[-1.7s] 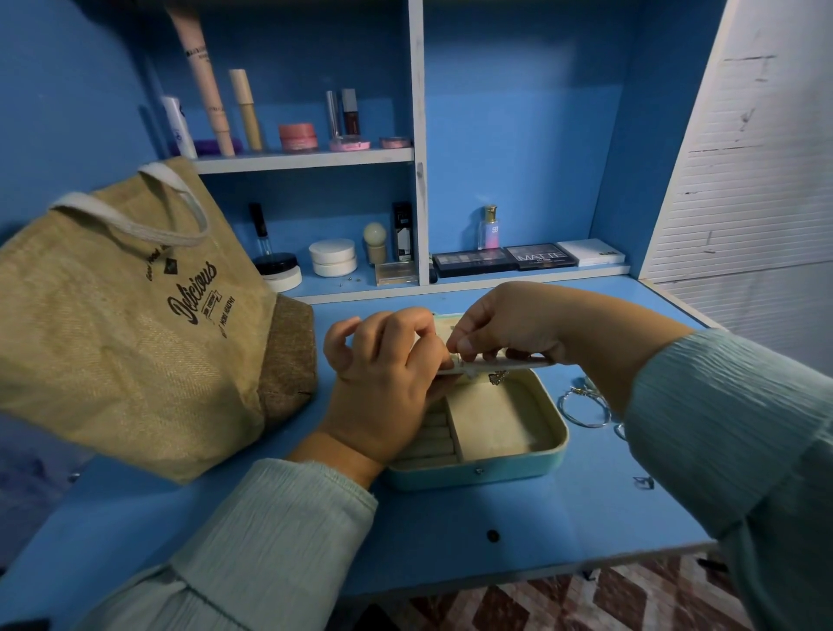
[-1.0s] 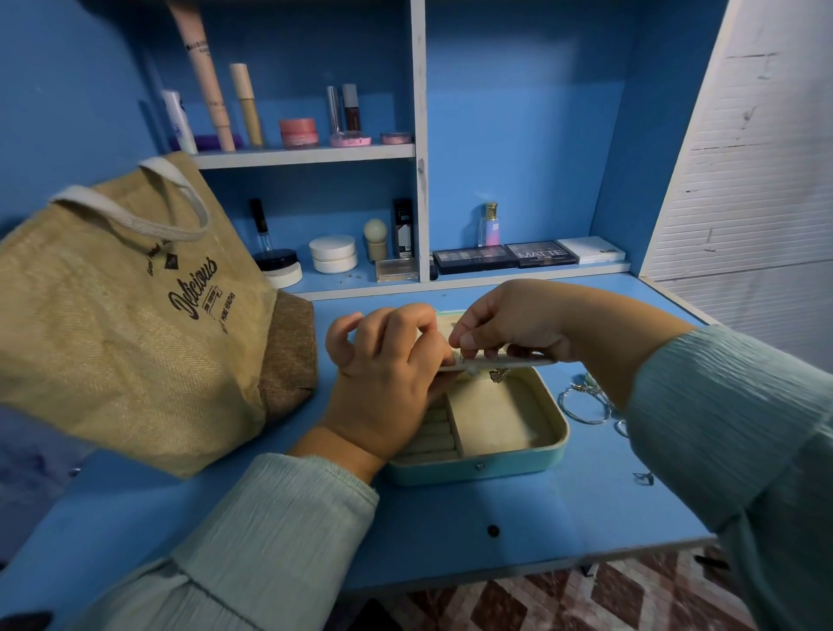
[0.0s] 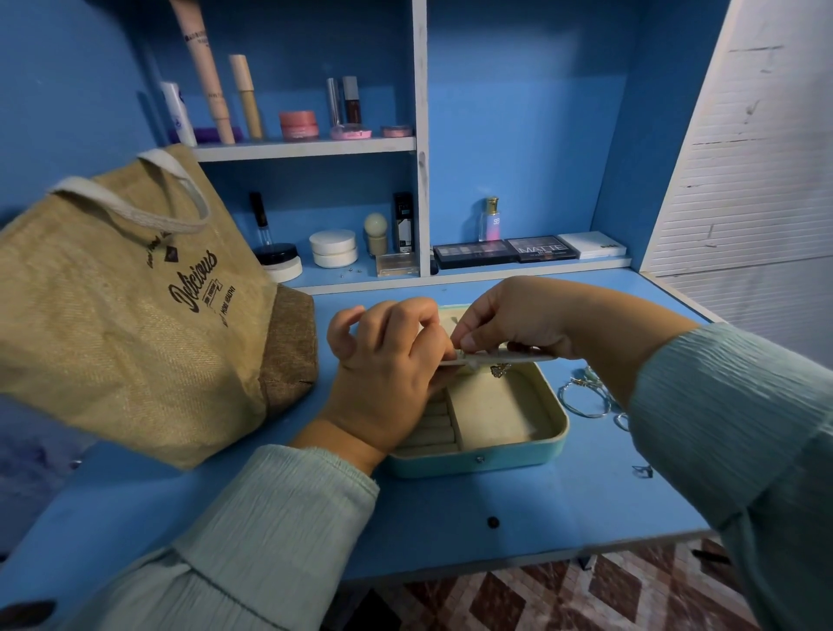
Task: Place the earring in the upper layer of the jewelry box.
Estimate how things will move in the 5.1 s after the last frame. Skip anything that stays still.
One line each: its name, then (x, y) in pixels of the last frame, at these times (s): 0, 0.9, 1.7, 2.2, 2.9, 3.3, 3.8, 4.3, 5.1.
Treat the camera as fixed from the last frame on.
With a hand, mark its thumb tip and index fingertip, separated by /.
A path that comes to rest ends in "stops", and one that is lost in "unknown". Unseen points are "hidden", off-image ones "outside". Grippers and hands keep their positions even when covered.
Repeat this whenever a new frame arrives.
cream hinged earring panel of the jewelry box: (474, 359) (474, 355) (469, 335) (459, 354) (473, 372) (464, 377) stops
left hand: (440, 342)/(429, 342) (442, 338)/(429, 338) (454, 330)/(437, 314) (463, 370)/(439, 342) (517, 397)/(499, 408) (663, 451)/(662, 433) (660, 448)/(666, 437) (617, 504)/(629, 492) (626, 466)/(614, 470)
right hand: (462, 350)/(453, 351) (458, 338)/(452, 355) (475, 305)/(472, 312) (522, 357)/(521, 349) (573, 374)/(579, 381) (719, 446)/(713, 448) (721, 472)/(701, 457) (702, 463)/(688, 457) (669, 440)/(657, 446)

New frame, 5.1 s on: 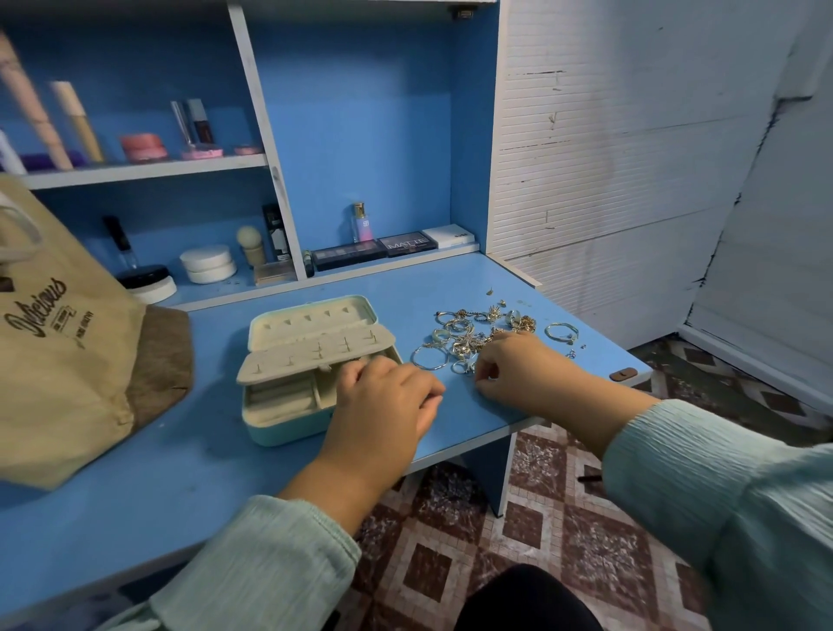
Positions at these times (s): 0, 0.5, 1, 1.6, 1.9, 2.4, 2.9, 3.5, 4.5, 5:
cream hinged earring panel of the jewelry box: (316, 354) (316, 354) (316, 354) (316, 354) (313, 349) (307, 313) (308, 301) (309, 300) (309, 302) (306, 311)
small silver stud earring: hidden hidden hidden (372, 395) (330, 385) (286, 359) (274, 325) (280, 307) (278, 301) (277, 312)
left hand: (435, 392)/(435, 400) (423, 395)/(422, 403) (400, 399)/(398, 408) (370, 394)/(374, 392) (328, 392)/(335, 383) (279, 364)/(295, 354) (273, 332)/(269, 333) (261, 321)/(264, 328) (280, 304)/(249, 290) (289, 308)/(255, 293)
right hand: (483, 373)/(479, 381) (480, 378)/(477, 385) (472, 378)/(475, 387) (432, 346)/(436, 352) (379, 333)/(382, 341) (356, 309)/(350, 312) (344, 290)/(343, 292) (343, 288)/(342, 289) (343, 288)/(340, 290) (337, 270)/(331, 273)

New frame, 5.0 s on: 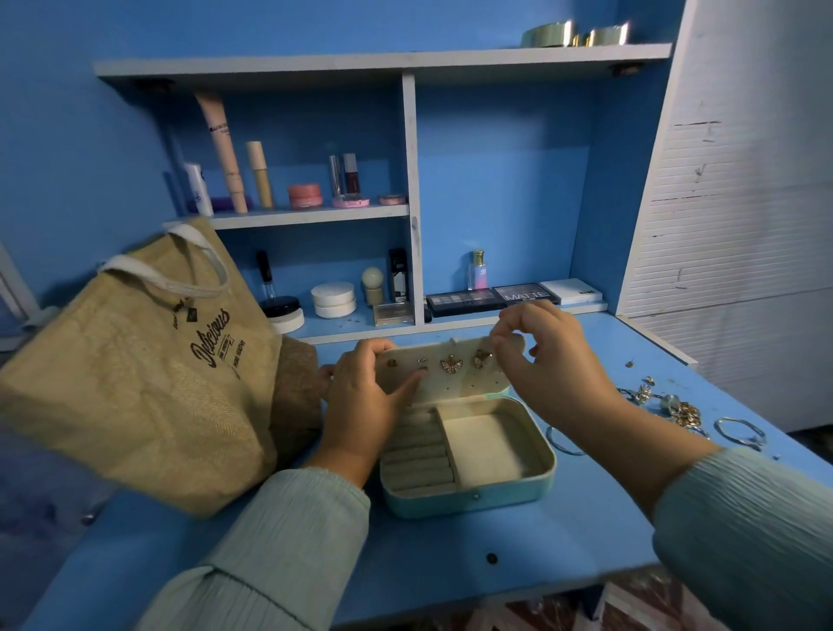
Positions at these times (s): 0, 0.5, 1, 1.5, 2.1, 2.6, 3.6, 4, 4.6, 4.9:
cream hinged earring panel of the jewelry box: (445, 370) (430, 407) (442, 413) (449, 414) (452, 413) (453, 415) (448, 417) (450, 414) (458, 408) (458, 419)
left hand: (434, 368)/(401, 348) (432, 407)/(405, 396) (427, 410)/(405, 400) (428, 406)/(408, 399) (432, 414)/(407, 401) (425, 424)/(405, 405) (430, 414)/(406, 403) (428, 414)/(406, 402) (402, 410)/(406, 396) (427, 440)/(414, 411)
right hand: (493, 335)/(487, 339) (446, 367)/(439, 377) (440, 381)/(427, 393) (438, 384)/(426, 398) (436, 392)/(423, 407) (426, 392)/(422, 397) (431, 394)/(424, 402) (432, 395)/(422, 405) (480, 376)/(470, 380) (520, 443)/(503, 417)

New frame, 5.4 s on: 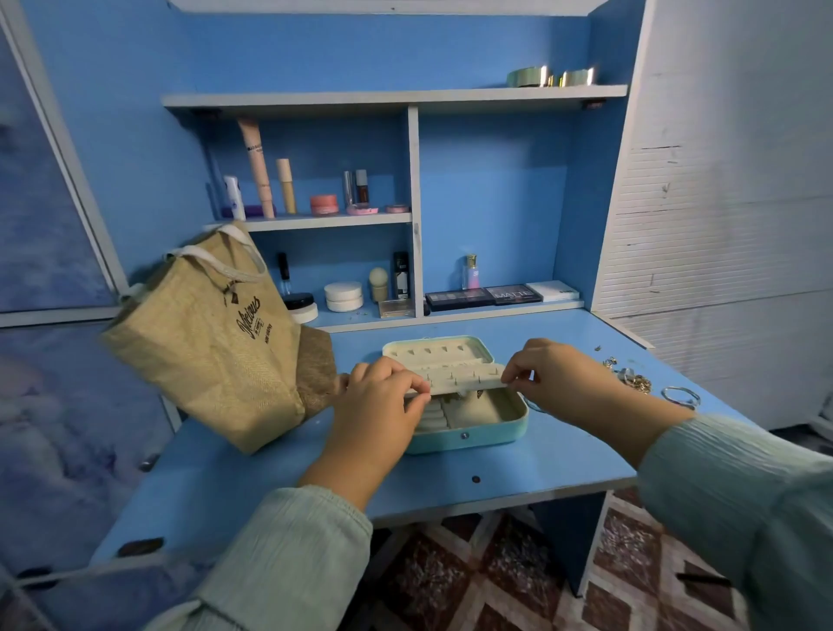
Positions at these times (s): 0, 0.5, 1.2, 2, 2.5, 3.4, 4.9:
cream hinged earring panel of the jewelry box: (445, 380) (445, 381) (445, 381) (445, 381) (445, 381) (446, 339) (447, 336)
tiny stud earring with long post: (628, 443) (628, 443) (636, 443) (627, 422) (524, 395) (458, 340) (397, 335)
left hand: (429, 384)/(430, 382) (548, 389)/(545, 389) (576, 449)/(588, 444) (584, 412)/(563, 417) (492, 404)/(482, 408) (389, 339)/(392, 342) (385, 337)/(389, 340)
right hand: (511, 376)/(499, 381) (599, 395)/(607, 406) (637, 439)/(629, 432) (626, 419)/(625, 426) (523, 392)/(524, 399) (459, 344)/(460, 348) (403, 333)/(404, 340)

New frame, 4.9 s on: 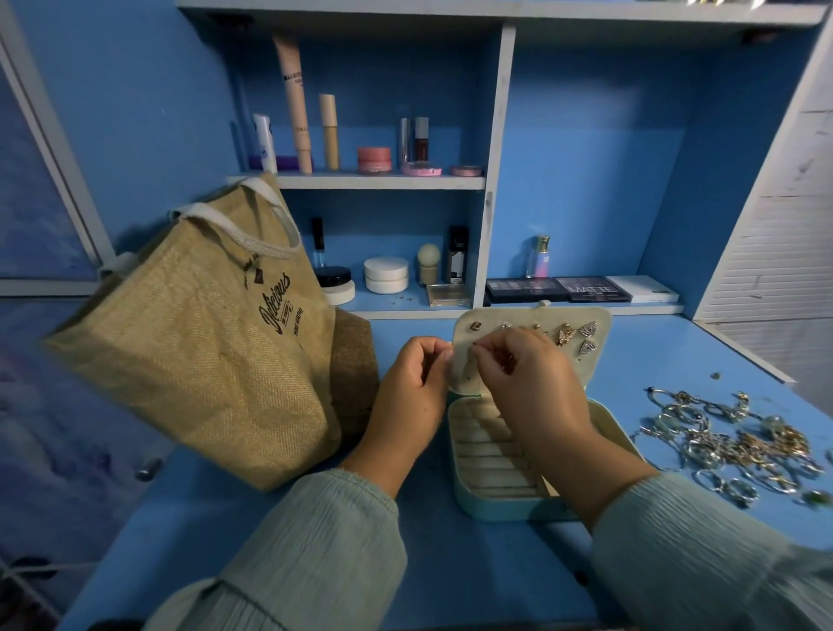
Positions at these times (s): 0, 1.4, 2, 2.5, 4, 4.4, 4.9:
cream hinged earring panel of the jewelry box: (531, 349) (525, 390) (532, 397) stops
tiny stud earring with long post: (472, 347) hidden (482, 392) (482, 393) hidden hidden hidden
left hand: (453, 346)/(457, 350) (456, 361)/(469, 370) (471, 367)/(479, 369) (495, 386)/(490, 380) (478, 380)/(483, 388) (481, 386)/(485, 390) (482, 388)/(485, 394)
right hand: (477, 343)/(476, 351) (493, 394)/(512, 382) (495, 395)/(510, 385) (497, 395)/(509, 386) (489, 400)/(507, 385) stops

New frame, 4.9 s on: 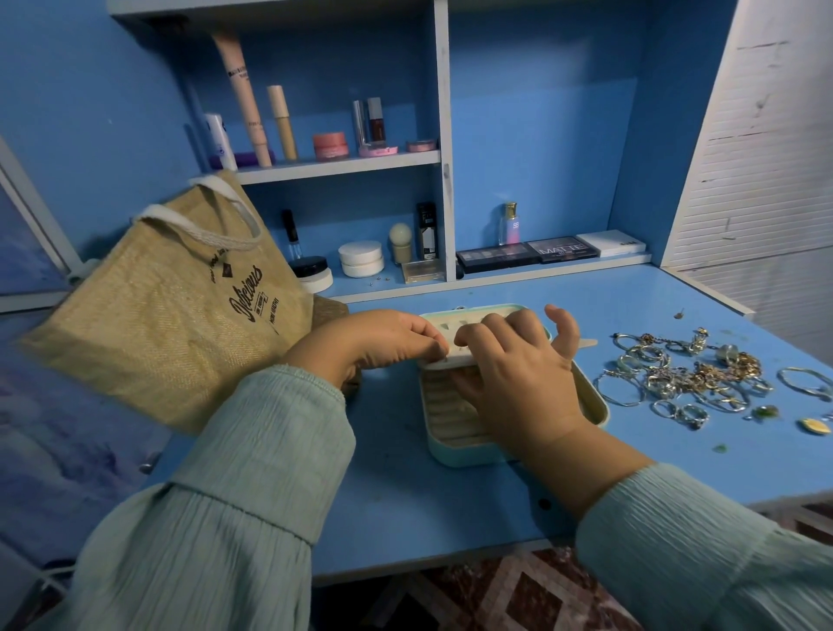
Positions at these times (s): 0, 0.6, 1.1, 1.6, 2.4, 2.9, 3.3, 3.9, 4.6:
cream hinged earring panel of the jewelry box: (497, 354) (497, 352) (497, 353) (496, 352) (497, 362) (498, 364) (499, 363) (554, 373) (554, 373)
left hand: (448, 350)/(450, 355) (441, 342)/(434, 352) (451, 350)/(451, 356) (447, 347)/(452, 351) (440, 352)/(448, 352) (437, 351)/(444, 352) (487, 349)/(492, 351) (631, 320)/(618, 324) (617, 319)/(610, 324)
right hand: (459, 364)/(473, 348) (457, 352)/(475, 346) (460, 354)/(474, 348) (456, 351)/(474, 347) (483, 381)/(478, 355) (498, 397)/(503, 386) (520, 362)/(524, 365) (722, 333)/(709, 339) (773, 323)/(741, 318)

